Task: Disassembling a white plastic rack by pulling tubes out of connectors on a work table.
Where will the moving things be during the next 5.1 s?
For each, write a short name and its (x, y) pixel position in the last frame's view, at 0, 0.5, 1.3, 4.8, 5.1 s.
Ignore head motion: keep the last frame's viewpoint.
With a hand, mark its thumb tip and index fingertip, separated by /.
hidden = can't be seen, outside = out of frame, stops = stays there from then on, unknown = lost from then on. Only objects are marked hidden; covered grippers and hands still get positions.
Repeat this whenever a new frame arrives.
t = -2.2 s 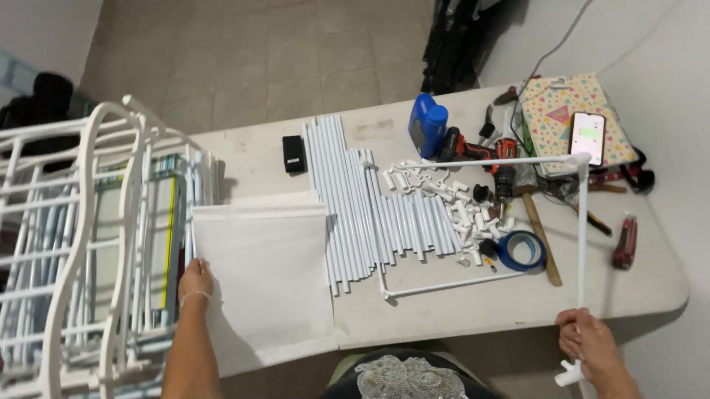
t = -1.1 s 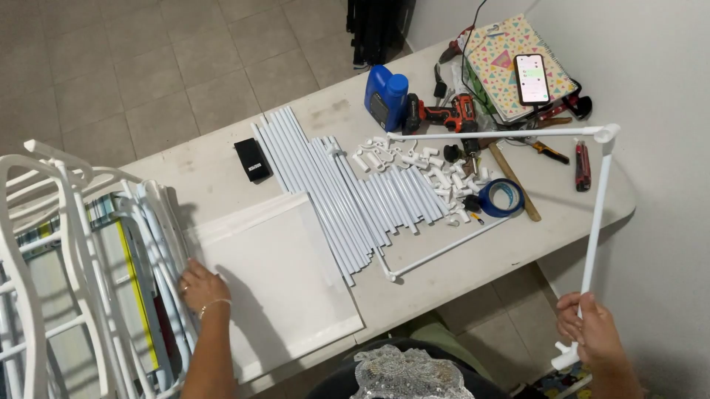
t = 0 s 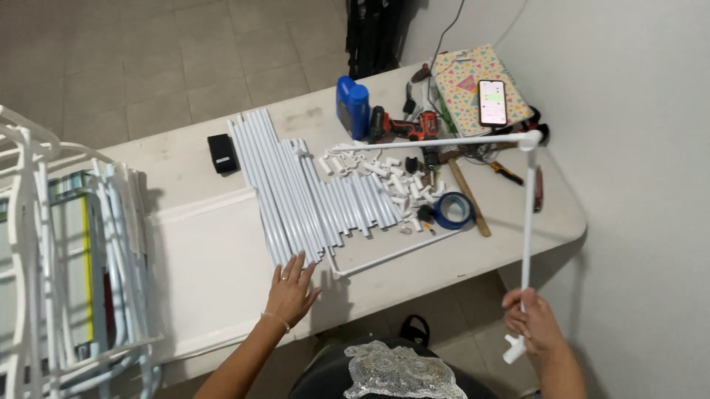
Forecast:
L-shaped white tube frame with connectors: (528, 233) (498, 275) (429, 237) hidden (342, 229)
left hand: (320, 289)/(313, 263) (465, 251)/(457, 224) (348, 234)/(361, 205) unknown
right hand: (528, 290)/(505, 306) (547, 320)/(535, 342) (511, 260)/(515, 261) (499, 136)/(504, 114) (499, 131)/(511, 117)

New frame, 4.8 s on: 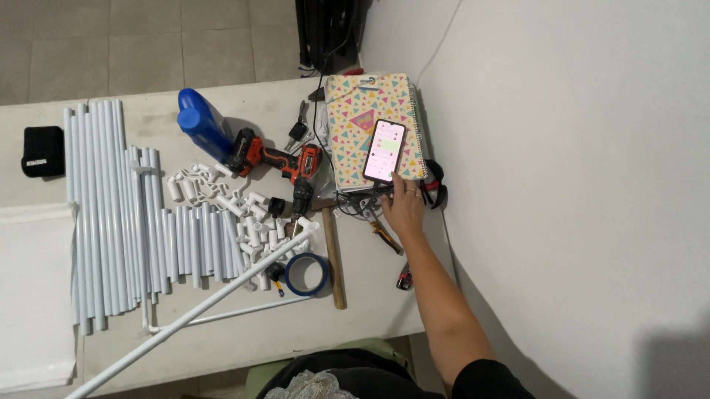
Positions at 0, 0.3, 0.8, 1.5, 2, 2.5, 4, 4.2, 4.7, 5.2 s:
L-shaped white tube frame with connectors: hidden (170, 275) (228, 222) (239, 217) (239, 213) (223, 207) stops
smartphone in dark case: (384, 151) (384, 151) (384, 151) (385, 152) (386, 154) (359, 175) (300, 272) (296, 274) (292, 275) (290, 278)
right hand: (385, 195)/(393, 171) (382, 191)/(402, 175) (365, 180)/(394, 165) (364, 177)/(387, 164) (359, 174)/(395, 164) (342, 213)/(381, 194) (325, 370)/(333, 323) (326, 371)/(325, 328) (320, 381)/(320, 331) (319, 373)/(319, 324)

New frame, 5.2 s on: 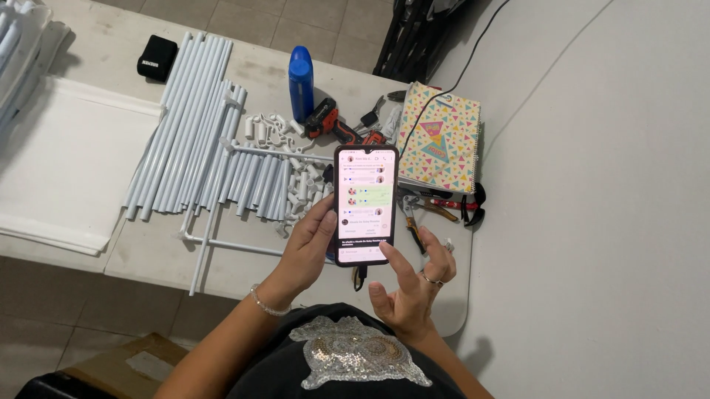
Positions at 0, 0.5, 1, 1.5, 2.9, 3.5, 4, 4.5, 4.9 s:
smartphone in dark case: (365, 205) (377, 208) (378, 210) (380, 213) (370, 218) (367, 218) (370, 218) (372, 219) (377, 219)
left hand: (334, 215)/(345, 189) (346, 216)/(359, 191) (345, 212)/(360, 192) (343, 215)/(360, 193) (349, 255)/(357, 200) (354, 259)/(355, 203) (353, 242)/(360, 200) (344, 247)/(356, 205) (352, 245)/(364, 206)
right hand: (375, 282)/(384, 245) (350, 284)/(364, 232) (387, 241)/(384, 201) (366, 261)/(384, 212) (368, 264)/(373, 216) (370, 259)/(371, 216) (370, 267)/(377, 219) (387, 249)/(381, 212) (383, 260)/(383, 212)

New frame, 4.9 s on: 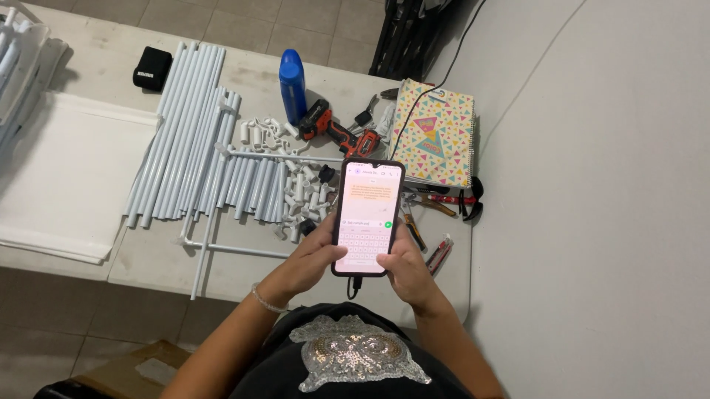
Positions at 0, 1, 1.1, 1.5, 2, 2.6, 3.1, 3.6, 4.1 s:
left hand: (343, 244)/(354, 204) (338, 251)/(352, 204) (338, 251)/(351, 203) (342, 245)/(351, 206) (352, 246)/(357, 207) (337, 224)/(352, 201) (332, 224)/(352, 198) (345, 236)/(351, 197) (352, 242)/(351, 200)
right hand: (375, 257)/(374, 210) (367, 266)/(371, 219) (373, 262)/(372, 217) (376, 256)/(372, 216) (367, 259)/(370, 219) (363, 260)/(367, 224) (370, 260)/(371, 217) stops

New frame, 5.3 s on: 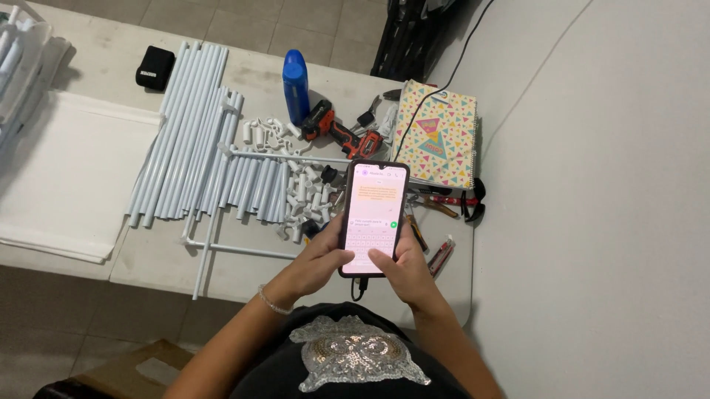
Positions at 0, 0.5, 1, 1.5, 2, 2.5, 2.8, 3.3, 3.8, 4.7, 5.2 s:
right hand: (365, 254)/(373, 215) (365, 263)/(377, 216) (384, 255)/(380, 208) (382, 253)/(379, 208) (374, 267)/(379, 214) (382, 263)/(378, 213) (380, 265)/(380, 211) (384, 246)/(379, 211) (369, 253)/(375, 212) (364, 262)/(370, 218) (368, 268)/(374, 220)

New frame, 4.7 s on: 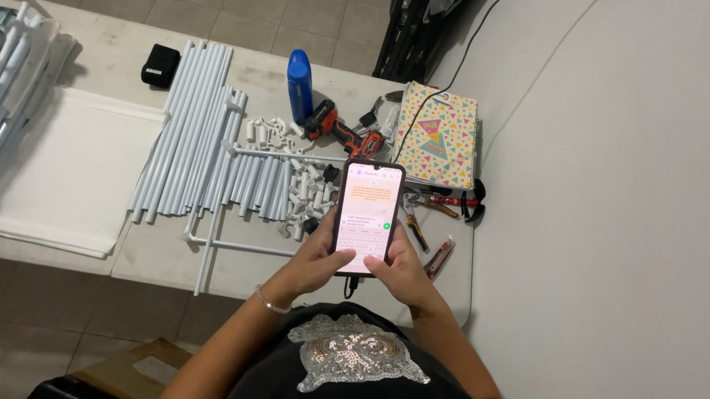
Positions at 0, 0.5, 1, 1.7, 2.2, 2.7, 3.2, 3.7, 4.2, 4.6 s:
right hand: (367, 259)/(374, 216) (371, 265)/(378, 217) (374, 249)/(376, 210) (372, 255)/(376, 215) (372, 256)/(376, 212) (372, 254)/(376, 210) (375, 255)/(379, 210) (375, 264)/(381, 220) (371, 268)/(382, 218) (381, 275)/(386, 220)

